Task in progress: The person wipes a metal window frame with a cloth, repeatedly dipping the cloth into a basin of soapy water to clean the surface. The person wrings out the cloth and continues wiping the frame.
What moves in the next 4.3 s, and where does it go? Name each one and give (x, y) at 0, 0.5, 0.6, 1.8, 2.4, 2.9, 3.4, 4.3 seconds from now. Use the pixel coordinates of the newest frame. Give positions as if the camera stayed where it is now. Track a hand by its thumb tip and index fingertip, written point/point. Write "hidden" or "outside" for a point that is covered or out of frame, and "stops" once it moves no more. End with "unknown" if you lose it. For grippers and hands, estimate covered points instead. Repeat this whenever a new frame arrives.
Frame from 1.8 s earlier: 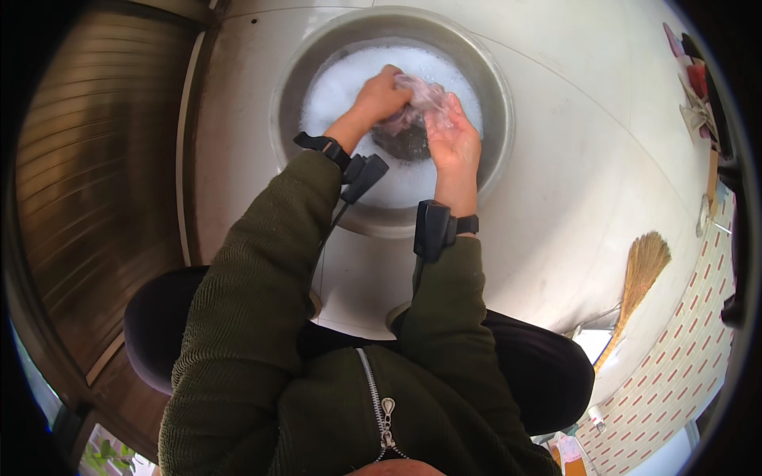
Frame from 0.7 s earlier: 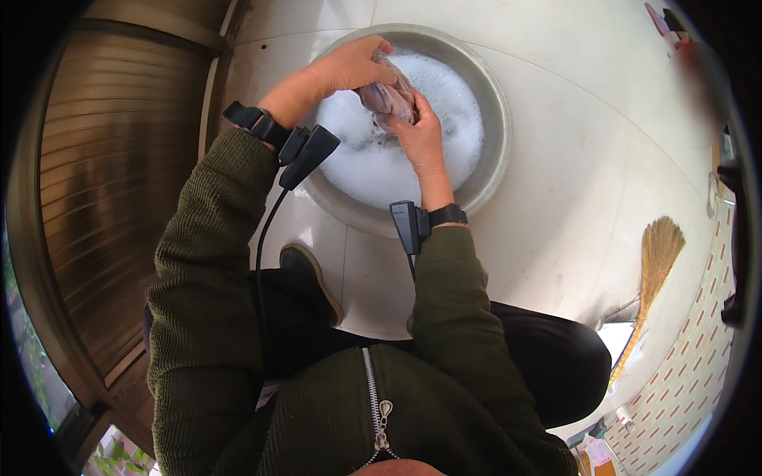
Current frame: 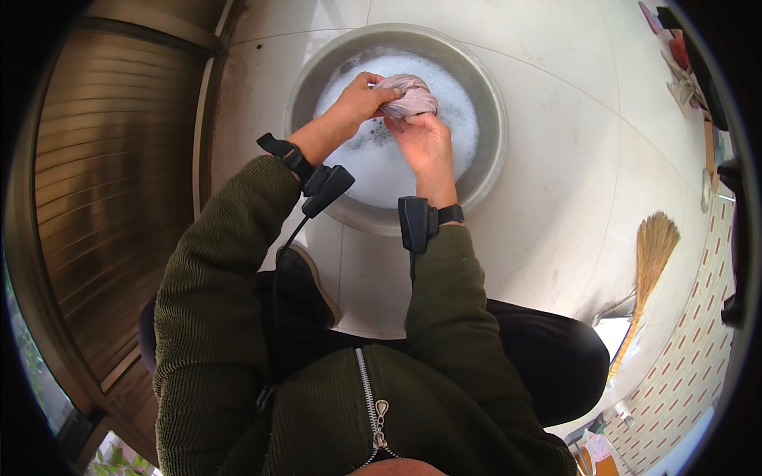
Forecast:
pale pink cloth: (407, 96) (405, 106) (388, 109) (383, 106) (385, 119) (390, 106) (401, 119) hidden
left hand: (399, 91)/(386, 85) (389, 74)/(396, 78) (392, 64)/(404, 78) (402, 63)/(417, 85) (414, 81)/(411, 92) (412, 62)/(422, 82) (431, 80)/(431, 92) (424, 119)/(426, 111)
right hand: (414, 114)/(410, 93) (395, 101)/(397, 92) (381, 104)/(381, 93) (373, 113)/(367, 111) (357, 123)/(363, 126) (369, 113)/(374, 119) (377, 110)/(380, 121) (392, 145)/(398, 140)

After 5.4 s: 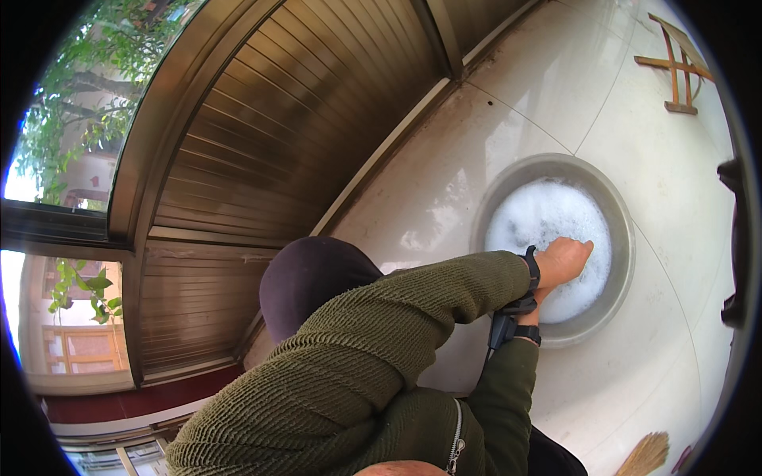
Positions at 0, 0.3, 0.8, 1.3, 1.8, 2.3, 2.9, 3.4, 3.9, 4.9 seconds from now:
pale pink cloth: hidden (566, 246) (564, 183) (458, 156) (242, 64) (249, 59) (257, 56) (298, 3) (303, 3) hidden
left hand: (576, 256)/(579, 252) (595, 233)/(587, 213) (562, 190)/(587, 176) (436, 163)/(467, 155) (240, 77)/(252, 60) (247, 66)/(259, 48) (255, 66)/(267, 46) (298, 21)/(309, 8) (334, 6)/outside outside
right hand: (541, 255)/(550, 251) (565, 232)/(573, 224) (591, 188)/(572, 176) (535, 172)/(513, 156) (523, 168)/(511, 156) (522, 169)/(510, 159) unknown

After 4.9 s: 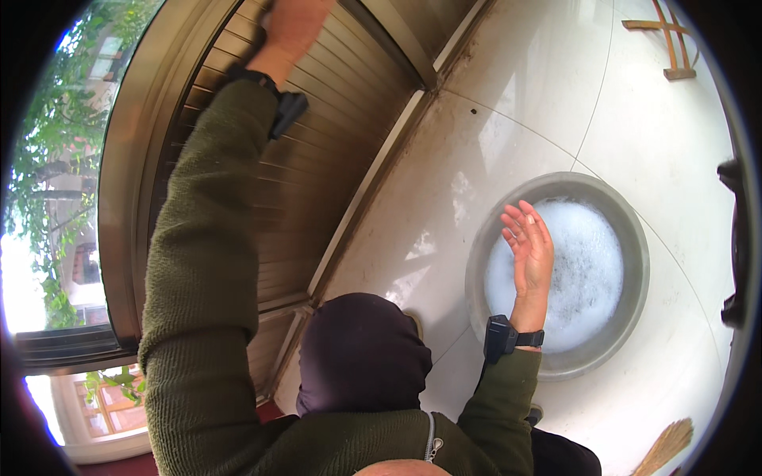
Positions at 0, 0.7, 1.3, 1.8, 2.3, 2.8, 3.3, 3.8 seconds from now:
pale pink cloth: hidden hidden (193, 111) outside (144, 255) (151, 323) (157, 243) (137, 360)
left hand: (324, 7)/outside outside (181, 94)/(193, 69) outside (145, 271)/(145, 254) (156, 336)/(153, 317) (157, 256)/(154, 237) (141, 368)/(130, 353)
right hand: (530, 215)/(521, 202) (523, 211)/(513, 197) (515, 203)/(504, 188) (525, 206)/(513, 190) (530, 205)/(518, 187) (540, 206)/(522, 188) (544, 206)/(530, 187) (529, 201)/(514, 185)

